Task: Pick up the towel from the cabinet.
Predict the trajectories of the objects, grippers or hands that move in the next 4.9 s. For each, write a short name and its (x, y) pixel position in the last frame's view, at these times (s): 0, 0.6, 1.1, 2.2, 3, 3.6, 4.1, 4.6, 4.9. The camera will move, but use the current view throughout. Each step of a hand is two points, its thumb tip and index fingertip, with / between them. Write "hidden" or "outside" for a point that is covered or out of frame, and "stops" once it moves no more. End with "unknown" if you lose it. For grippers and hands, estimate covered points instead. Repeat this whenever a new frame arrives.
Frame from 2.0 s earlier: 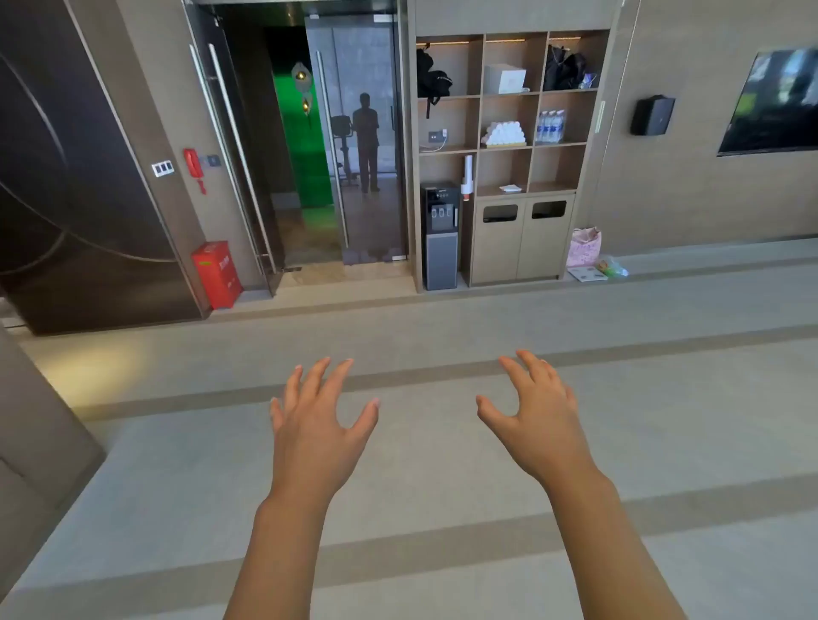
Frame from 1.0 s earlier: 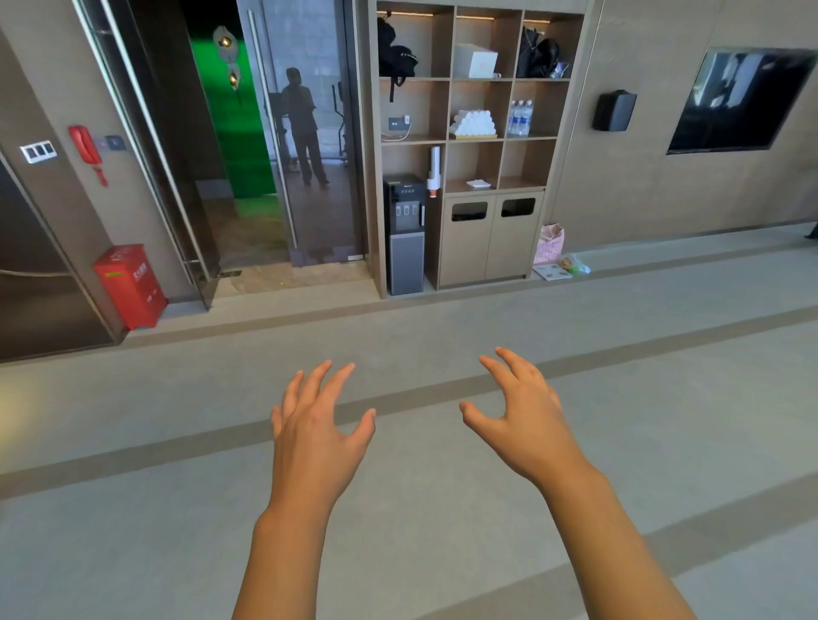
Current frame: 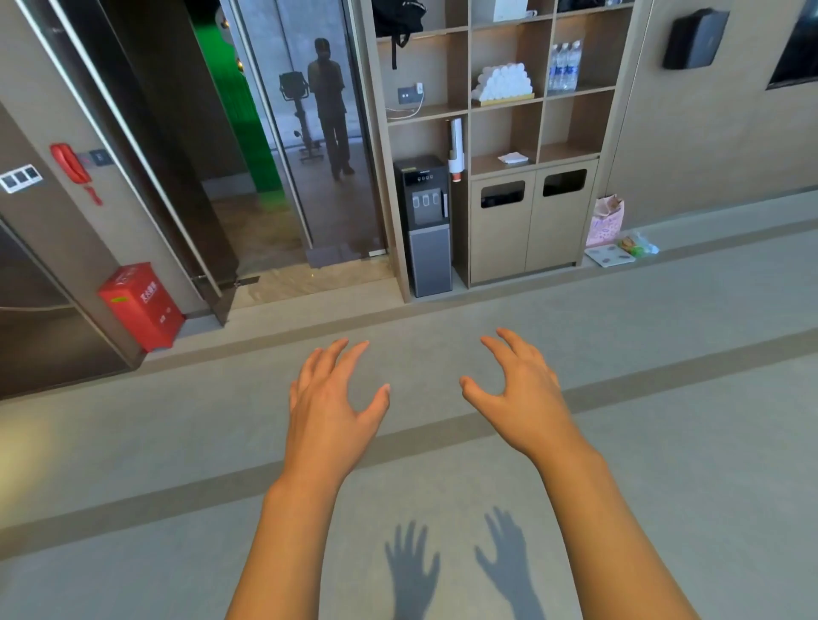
left hand: (384, 385)/(364, 341) (328, 256)/(318, 230) (358, 219)/(349, 201) (444, 165)/(435, 154) (455, 140)/(449, 130) (489, 127)/(483, 120) (502, 126)/(495, 120) (498, 127)/(493, 121) (494, 130)/(490, 125)
right hand: (464, 376)/(483, 335) (382, 252)/(399, 229) (394, 215)/(406, 199) (467, 161)/(472, 150) (473, 138)/(480, 131) (506, 125)/(509, 119) (516, 124)/(519, 119) (511, 125)/(513, 120) (506, 129)/(507, 125)

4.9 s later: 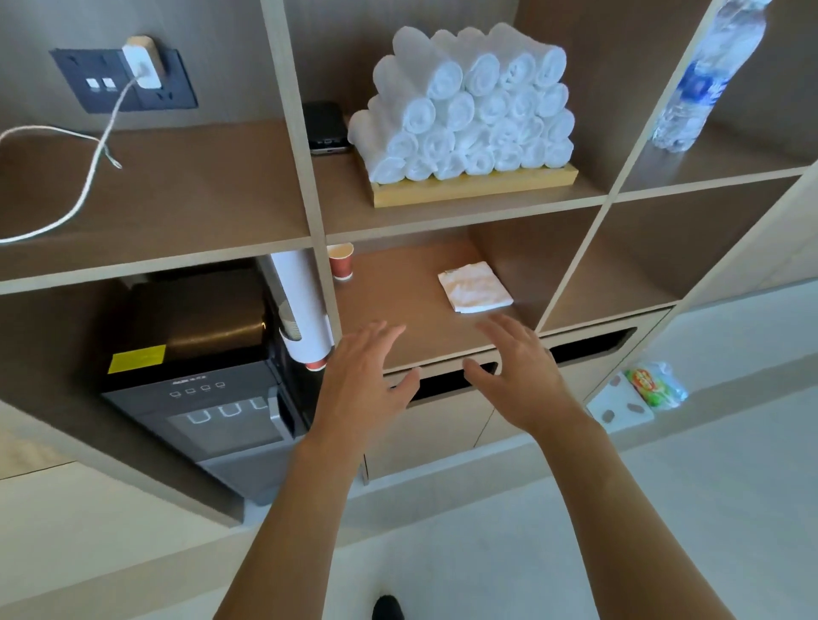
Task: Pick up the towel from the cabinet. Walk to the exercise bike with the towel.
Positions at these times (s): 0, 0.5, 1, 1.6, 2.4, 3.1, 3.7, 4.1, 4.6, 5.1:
white folded towel: (474, 288) (474, 288) (474, 288) (452, 303) (435, 330) (432, 339) (436, 336) (415, 337) (316, 461) outside
left hand: (416, 365)/(403, 322) (435, 326)/(421, 299) (448, 325)/(430, 305) (444, 356)/(428, 336) (428, 373)/(415, 343) (415, 380)/(411, 358) (414, 368)/(406, 347) (400, 378)/(375, 362) (297, 568)/(223, 563) unknown
right hand: (466, 360)/(474, 322) (473, 318)/(477, 294) (477, 303)/(476, 289) (460, 329)/(456, 318) (426, 342)/(436, 310) (431, 341)/(434, 323) (432, 323)/(438, 323) (416, 324)/(425, 324) (308, 464)/(331, 445) unknown

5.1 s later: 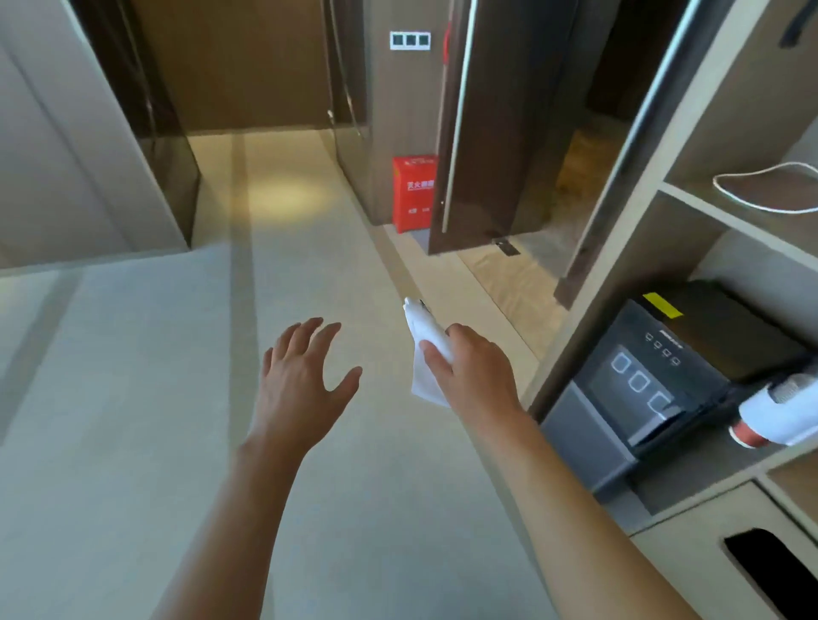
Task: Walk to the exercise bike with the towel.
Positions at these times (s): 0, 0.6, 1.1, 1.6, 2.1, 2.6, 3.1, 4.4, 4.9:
white folded towel: (429, 350) (32, 390) outside outside outside outside outside outside outside
left hand: (359, 367)/(337, 322) outside outside outside outside outside outside outside outside
right hand: (431, 343)/(459, 363) (28, 382)/(81, 379) outside outside outside outside outside outside outside

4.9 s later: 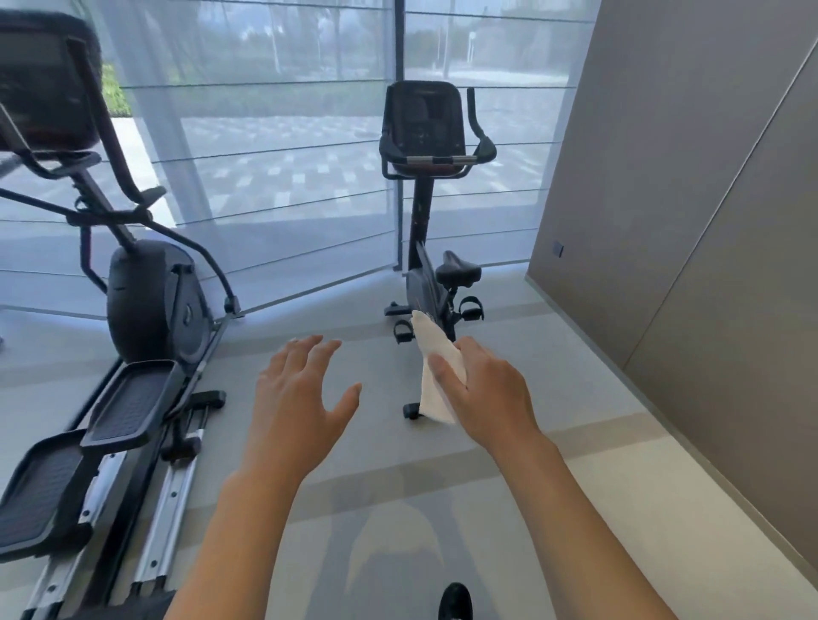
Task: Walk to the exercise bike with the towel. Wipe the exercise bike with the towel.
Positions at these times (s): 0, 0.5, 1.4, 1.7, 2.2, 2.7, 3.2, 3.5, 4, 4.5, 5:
white folded towel: (437, 364) (471, 265) (432, 219) (390, 190) (369, 175) (378, 154) (390, 134) (396, 122) (394, 102) (389, 85) (387, 92)
left hand: (355, 385)/(334, 342) (415, 273)/(398, 248) (389, 221)/(378, 205) (353, 192)/(344, 178) (331, 182)/(323, 171) (351, 159)/(344, 150) (365, 148)/(360, 139) (371, 138)/(368, 128) (374, 117)/(373, 109) (379, 119)/(382, 111) (380, 120)/(384, 115)
right hand: (438, 354)/(453, 364) (473, 255)/(480, 265) (431, 211)/(436, 216) (388, 182)/(395, 188) (367, 168)/(373, 175) (377, 148)/(381, 151) (389, 130)/(393, 131) (395, 117)/(399, 118) (392, 98)/(398, 98) (387, 81)/(393, 81) (383, 85)/(390, 90)

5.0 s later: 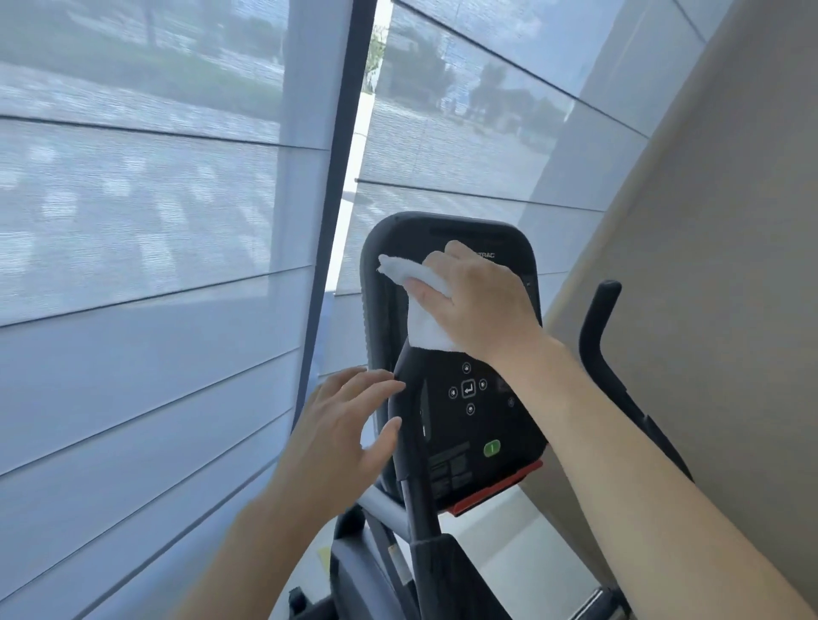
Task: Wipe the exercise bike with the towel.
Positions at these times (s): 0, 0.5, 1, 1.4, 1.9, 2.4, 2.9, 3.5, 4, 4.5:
white folded towel: (424, 297) (422, 296) (428, 304) (425, 353) (394, 373) (409, 368) (448, 384) (442, 381) (445, 357) (458, 324)
left hand: (394, 418)/(402, 384) (397, 426)/(407, 390) (391, 429)/(404, 383) (362, 433)/(376, 387) (355, 434)/(365, 404) (345, 416)/(353, 386) (366, 401)/(377, 369) (422, 365)/(450, 286) (412, 353)/(455, 291) (412, 356)/(459, 291)
right hand: (413, 274)/(433, 288) (415, 274)/(427, 273) (432, 313)/(447, 308) (433, 361)/(439, 342) (400, 377)/(386, 355) (406, 364)/(404, 338) (440, 378)/(442, 355) (445, 364)/(447, 381) (451, 338)/(449, 350) (470, 294)/(473, 318)

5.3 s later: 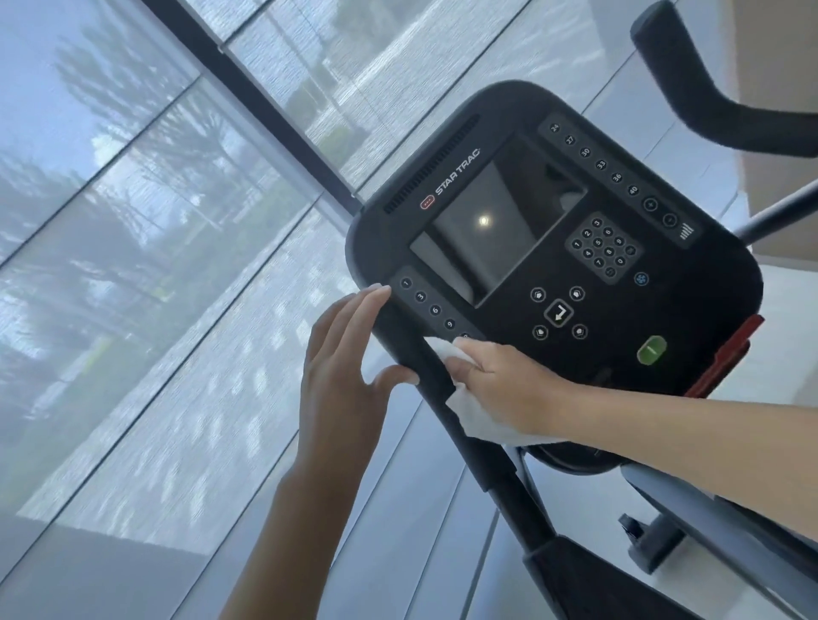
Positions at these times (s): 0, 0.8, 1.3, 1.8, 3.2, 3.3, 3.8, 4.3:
white folded towel: (473, 401) (437, 327) (465, 344) (465, 390) (427, 417) (427, 426) (327, 333) (445, 418)
left hand: (411, 370)/(380, 296) (411, 370)/(377, 294) (409, 372)/(378, 296) (410, 374)/(381, 297) (411, 380)/(369, 309) (410, 379)/(370, 310) (374, 365)/(345, 306) (364, 357)/(360, 322)
right hand: (444, 359)/(453, 384) (414, 289)/(413, 314) (441, 298)/(449, 322) (420, 342)/(457, 370) (415, 394)/(432, 404) (419, 404)/(430, 415) (329, 336)/(317, 312) (453, 461)/(442, 428)

